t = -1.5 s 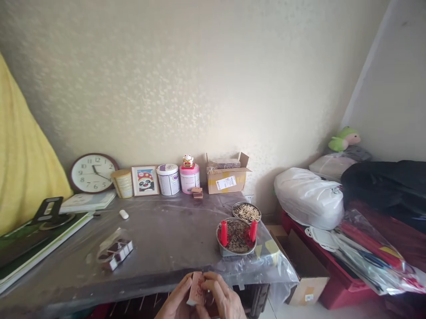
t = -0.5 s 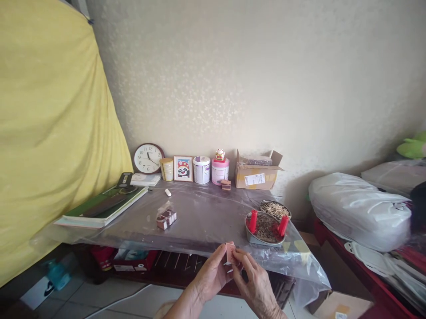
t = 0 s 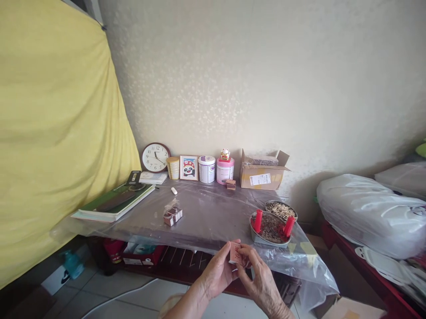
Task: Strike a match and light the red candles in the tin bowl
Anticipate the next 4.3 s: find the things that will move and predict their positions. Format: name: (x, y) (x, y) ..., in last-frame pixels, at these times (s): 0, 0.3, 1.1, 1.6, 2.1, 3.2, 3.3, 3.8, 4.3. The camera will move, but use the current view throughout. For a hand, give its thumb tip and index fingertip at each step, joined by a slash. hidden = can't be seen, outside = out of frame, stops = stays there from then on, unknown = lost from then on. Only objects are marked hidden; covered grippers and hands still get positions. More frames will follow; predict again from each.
small reddish-brown matchbox: (234, 253) (232, 252) (232, 251) (233, 248) (232, 255) (231, 274) stops
left hand: (229, 242)/(239, 241) (227, 239)/(238, 240) (225, 238)/(233, 240) (229, 239)/(240, 245) (229, 241)/(236, 244) (236, 258)/(242, 274) (236, 258)/(242, 274) (237, 260)/(244, 277) (236, 256)/(243, 260)
right hand: (241, 263)/(237, 254) (238, 261)/(234, 252) (236, 261)/(230, 251) (239, 262)/(234, 252) (240, 256)/(237, 254) (243, 267)/(234, 269) (243, 268)/(234, 269) (242, 268)/(238, 275) (243, 264)/(243, 270)

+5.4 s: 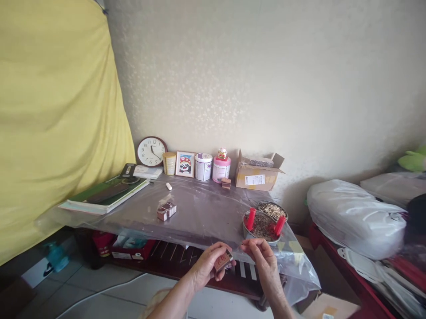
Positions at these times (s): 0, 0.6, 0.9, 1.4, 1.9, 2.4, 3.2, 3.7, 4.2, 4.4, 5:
small reddish-brown matchbox: (223, 261) (224, 254) (230, 248) (231, 250) (229, 248) (232, 248) (229, 248) (229, 248) (226, 251) (230, 254) (221, 254)
wooden matchstick: (241, 247) hidden hidden hidden (242, 247) (238, 246) (237, 247) (240, 246) (247, 245) (240, 251) (261, 243)
left hand: (226, 245)/(230, 251) (223, 241)/(225, 249) (226, 245)/(230, 238) (231, 254)/(234, 245) (229, 248)/(231, 243) (231, 250)/(233, 245) (231, 248)/(230, 248) (229, 244)/(229, 244) (226, 250)/(227, 249) (228, 252)/(231, 251) (219, 254)/(220, 252)
right hand: (249, 242)/(249, 246) (223, 261)/(227, 247) (231, 255)/(233, 247) (236, 257)/(236, 249) (252, 249)/(247, 245) (246, 255)/(243, 249) (242, 251)/(239, 251) (249, 254)/(244, 249) (256, 254)/(254, 251) (250, 259)/(247, 259) (268, 252)/(265, 251)

